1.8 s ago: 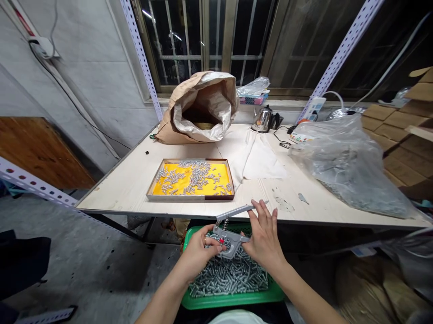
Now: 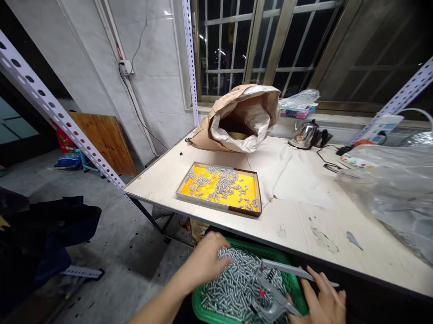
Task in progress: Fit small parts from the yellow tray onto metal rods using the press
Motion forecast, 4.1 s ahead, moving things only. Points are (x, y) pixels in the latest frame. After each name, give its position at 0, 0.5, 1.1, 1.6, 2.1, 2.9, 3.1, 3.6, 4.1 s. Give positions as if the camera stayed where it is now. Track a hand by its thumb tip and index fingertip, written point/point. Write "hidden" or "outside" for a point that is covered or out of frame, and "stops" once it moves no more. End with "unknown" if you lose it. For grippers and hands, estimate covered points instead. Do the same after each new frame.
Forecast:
grey metal hand press pliers: (277, 293) (276, 281) (263, 249) (264, 252) (262, 255) (261, 250) (259, 255) (271, 268) (273, 268)
left hand: (226, 246)/(228, 242) (210, 190)/(211, 189) (247, 246)/(238, 225) (248, 256)/(247, 224) (247, 259)/(243, 220) (236, 238)/(233, 233) (248, 256)/(248, 269) (235, 265)/(232, 272) (209, 190)/(210, 191)
right hand: (289, 292)/(297, 274) (287, 279)/(298, 265) (280, 250)/(284, 233) (279, 251)/(290, 235) (276, 255)/(288, 236) (280, 257)/(278, 257) (278, 252)/(280, 248) (290, 268)/(291, 246) (288, 266)/(292, 248)

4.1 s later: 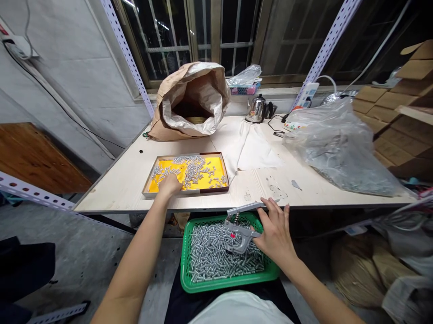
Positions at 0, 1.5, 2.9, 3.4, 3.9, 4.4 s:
grey metal hand press pliers: (244, 230) (229, 222) (247, 228) (240, 212) (233, 215) (230, 217)
left hand: (179, 184)/(180, 183) (215, 228)/(217, 224) (185, 187)/(186, 192) (213, 207)/(213, 211) (223, 223)/(224, 228) (219, 223)/(220, 221)
right hand: (255, 224)/(255, 209) (244, 216)/(242, 206) (262, 224)/(261, 206) (252, 212)/(254, 191) (245, 216)/(247, 192) (246, 212)/(245, 202)

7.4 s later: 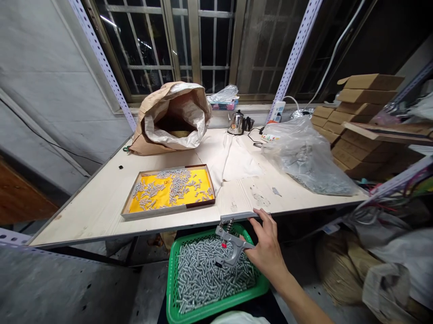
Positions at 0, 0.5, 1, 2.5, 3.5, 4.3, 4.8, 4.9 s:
grey metal hand press pliers: (235, 240) (237, 240) (234, 235) (217, 233) (213, 229) (228, 234) (236, 237) (234, 235)
right hand: (245, 235)/(246, 219) (245, 234)/(247, 220) (240, 230)/(244, 216) (232, 230)/(229, 210) (225, 227)/(227, 225) (245, 229)/(239, 208) (251, 231)/(247, 213) (251, 230)/(246, 212)

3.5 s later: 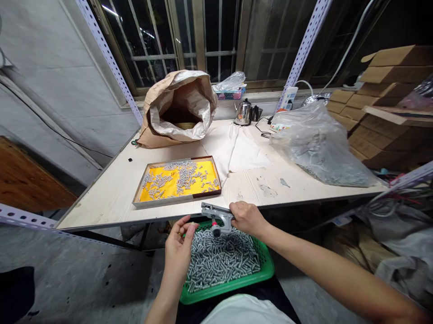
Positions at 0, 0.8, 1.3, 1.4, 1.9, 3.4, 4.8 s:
grey metal hand press pliers: (219, 217) (234, 222) (241, 225) (240, 223) (229, 215) (223, 219) (225, 216)
left hand: (196, 223)/(190, 217) (206, 234)/(205, 246) (176, 191)/(175, 192) (177, 190)/(176, 192) (221, 224)/(219, 227) (206, 227)/(207, 233) (216, 227)/(213, 230)
right hand: (231, 215)/(232, 213) (250, 218)/(245, 198) (257, 220)/(253, 202) (257, 219)/(252, 201) (246, 217)/(243, 194) (238, 217)/(239, 200) (243, 215)/(239, 196)

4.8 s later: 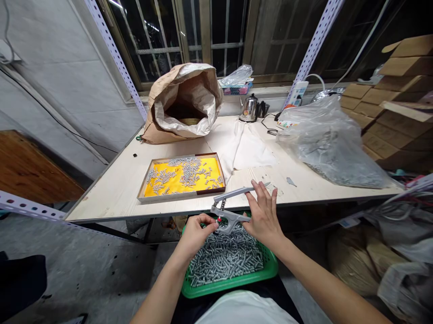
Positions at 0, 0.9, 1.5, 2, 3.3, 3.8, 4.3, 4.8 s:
grey metal hand press pliers: (229, 214) (222, 214) (228, 217) (244, 225) (228, 213) (227, 214) (224, 205) (223, 210)
left hand: (219, 225)/(217, 227) (207, 215)/(214, 225) (209, 227)/(208, 234) (189, 192)/(194, 191) (221, 225)/(219, 226) (220, 231)/(216, 232) (201, 215)/(206, 215) (221, 229)/(216, 232)
right hand: (248, 214)/(244, 194) (235, 213)/(239, 210) (243, 216)/(241, 199) (259, 220)/(258, 206) (244, 209)/(239, 194) (243, 210)/(237, 193) (239, 204)/(238, 200) (235, 201)/(238, 192)

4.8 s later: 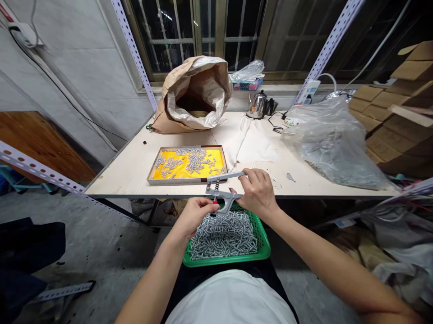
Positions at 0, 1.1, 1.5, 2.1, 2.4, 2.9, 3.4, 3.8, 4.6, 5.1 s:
grey metal hand press pliers: (224, 194) (250, 213) (255, 210) (251, 210) (250, 210) (251, 200) (242, 206) (241, 210) (238, 212) (243, 199)
left hand: (221, 208)/(217, 211) (205, 155)/(205, 159) (213, 155)/(211, 155) (214, 171)/(215, 171) (215, 168)/(218, 167) (226, 185)/(225, 187) (235, 213)/(229, 215) (238, 222)/(231, 222) (237, 227)/(233, 224) (224, 199)/(225, 209)
right hand: (235, 188)/(239, 180) (263, 210)/(265, 198) (265, 206)/(269, 197) (260, 205)/(264, 196) (258, 206)/(262, 197) (265, 200)/(267, 186) (259, 207)/(255, 189) (259, 210)/(254, 193) (252, 206)/(251, 196) (253, 198)/(254, 189)

